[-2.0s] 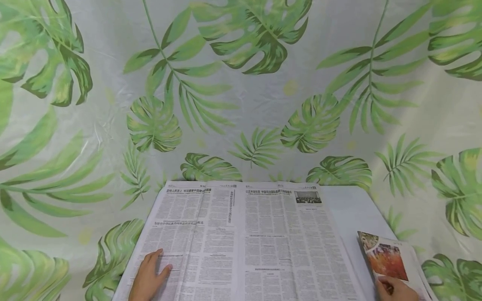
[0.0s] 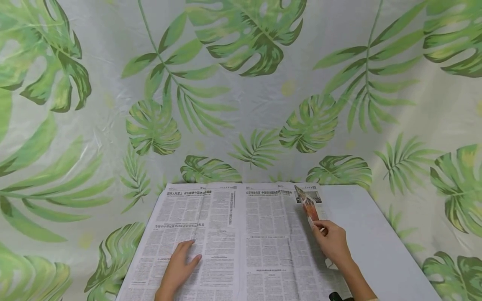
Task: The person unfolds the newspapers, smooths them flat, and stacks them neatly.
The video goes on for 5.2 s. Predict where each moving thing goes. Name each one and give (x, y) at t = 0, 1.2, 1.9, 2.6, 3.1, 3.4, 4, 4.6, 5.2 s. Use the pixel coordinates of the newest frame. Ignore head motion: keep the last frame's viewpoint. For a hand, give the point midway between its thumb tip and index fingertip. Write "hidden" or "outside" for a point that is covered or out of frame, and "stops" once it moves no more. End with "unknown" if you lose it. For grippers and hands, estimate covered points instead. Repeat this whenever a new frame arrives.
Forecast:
newspaper with color photos and red masthead: (313, 219) (288, 235) (287, 238) (288, 238) (279, 239) (275, 239) (264, 236) (257, 236) (256, 235)
left hand: (203, 245) (249, 246) (252, 250) (260, 251) (259, 249) (257, 250) (247, 248) (239, 248) (254, 249)
right hand: (315, 224) (273, 234) (293, 237) (316, 241) (307, 244) (303, 244) (291, 243) (283, 245) (282, 251)

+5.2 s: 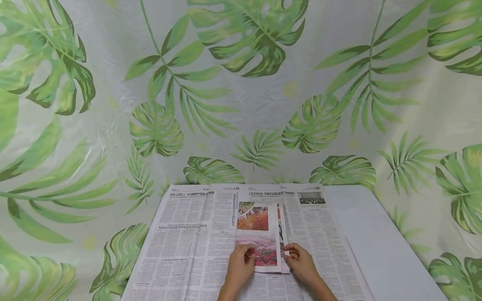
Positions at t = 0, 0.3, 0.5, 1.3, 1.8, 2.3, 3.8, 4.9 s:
newspaper with color photos and red masthead: (259, 236) (259, 236) (259, 236) (259, 236) (259, 236) (259, 236) (269, 233) (271, 234)
left hand: (257, 250) (268, 254) (273, 255) (281, 261) (277, 260) (272, 257) (260, 242) (243, 234)
right hand: (286, 252) (285, 251) (285, 251) (285, 252) (285, 252) (285, 253) (293, 249) (302, 249)

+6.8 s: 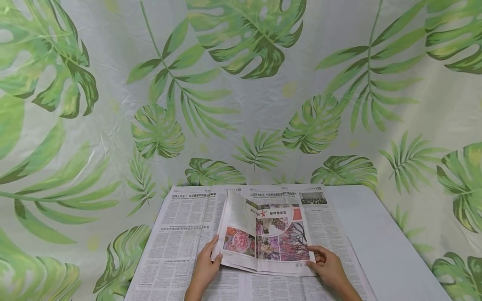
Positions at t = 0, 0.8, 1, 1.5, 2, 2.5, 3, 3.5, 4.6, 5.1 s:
newspaper with color photos and red masthead: (262, 236) (262, 237) (263, 238) (263, 239) (264, 239) (264, 240) (265, 241) (264, 241) (264, 242) (265, 245)
left hand: (223, 243) (222, 249) (222, 251) (222, 254) (222, 253) (226, 253) (225, 252) (223, 247) (222, 243) (219, 242)
right hand: (309, 253) (309, 254) (310, 255) (312, 254) (313, 252) (315, 254) (315, 252) (318, 250) (309, 242) (314, 242)

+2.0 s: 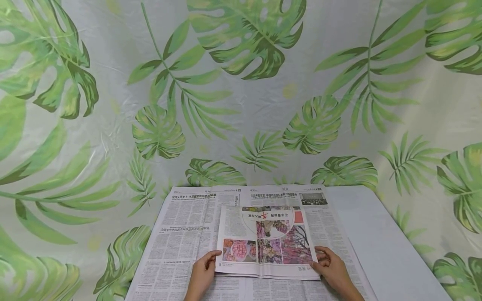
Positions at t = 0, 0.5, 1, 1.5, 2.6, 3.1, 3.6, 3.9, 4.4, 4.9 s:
newspaper with color photos and red masthead: (264, 240) (265, 241) (265, 241) (265, 242) (264, 243) (265, 246) (265, 250) stops
left hand: (222, 254) (226, 253) (225, 252) (223, 248) (222, 244) (220, 243) (217, 239) (216, 237) (215, 232) (213, 228)
right hand: (314, 253) (315, 255) (316, 253) (319, 251) (310, 243) (314, 242) (314, 242) (315, 241) stops

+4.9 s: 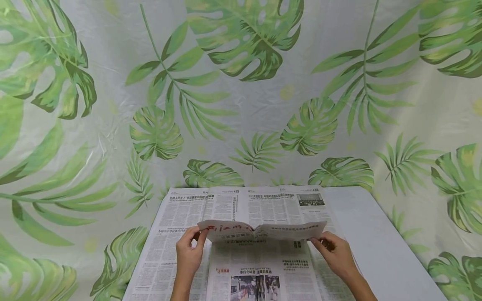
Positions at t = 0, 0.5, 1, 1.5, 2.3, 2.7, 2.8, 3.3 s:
newspaper with color photos and red masthead: (261, 253) (261, 253) (261, 254) (261, 251) (260, 245) (259, 244) (259, 243) hidden
right hand: (315, 240) (311, 242) (305, 239) stops

